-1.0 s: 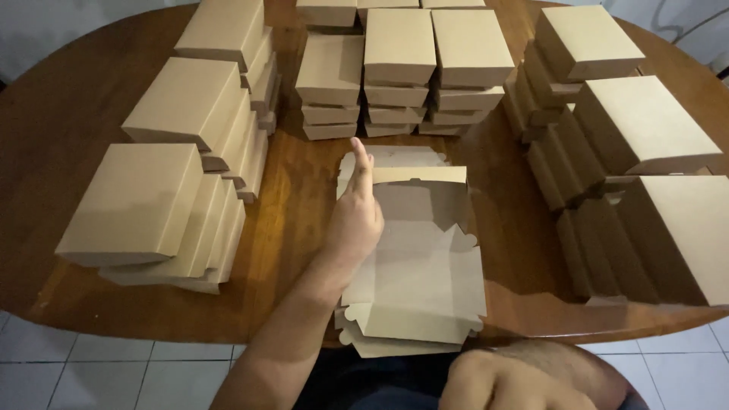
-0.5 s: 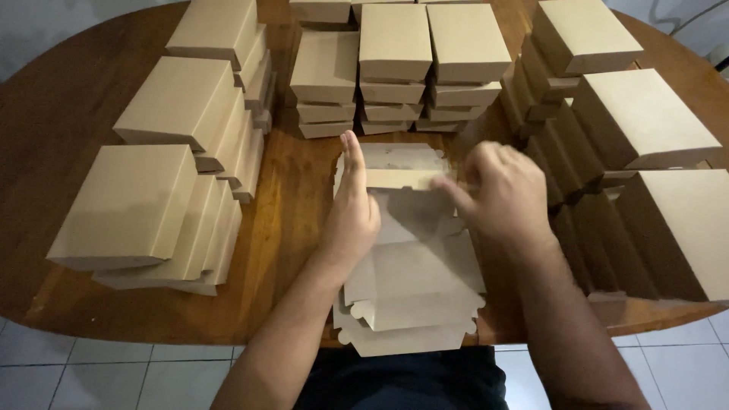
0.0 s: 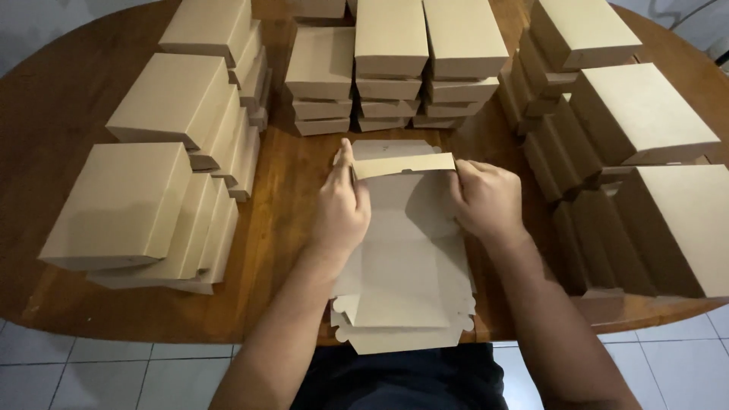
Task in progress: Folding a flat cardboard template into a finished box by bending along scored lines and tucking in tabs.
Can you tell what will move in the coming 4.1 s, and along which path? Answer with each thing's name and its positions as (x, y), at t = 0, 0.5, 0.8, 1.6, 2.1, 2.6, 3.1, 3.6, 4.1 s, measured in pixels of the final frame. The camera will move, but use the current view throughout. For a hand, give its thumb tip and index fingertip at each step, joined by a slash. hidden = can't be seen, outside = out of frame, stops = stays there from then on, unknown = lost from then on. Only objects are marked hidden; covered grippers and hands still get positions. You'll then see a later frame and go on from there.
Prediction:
partly folded cardboard box template: (403, 235) (405, 235) (405, 232) (388, 214) (371, 160) (424, 169) (436, 203) (410, 191) (399, 172)
left hand: (355, 181)/(346, 137) (356, 181)/(347, 134) (353, 177)/(343, 135) (311, 171)/(299, 126) (281, 158)/(264, 138) (352, 195)/(328, 188) (426, 279)/(437, 278) (411, 231)/(406, 194) (405, 195)/(402, 179)
right hand: (450, 174)/(463, 187) (449, 176)/(450, 180) (435, 175)/(453, 185) (457, 154)/(444, 178) (455, 174)/(455, 156) (512, 165)/(515, 157) (493, 189)/(514, 195) (428, 224)/(445, 216) (421, 255)/(420, 206)

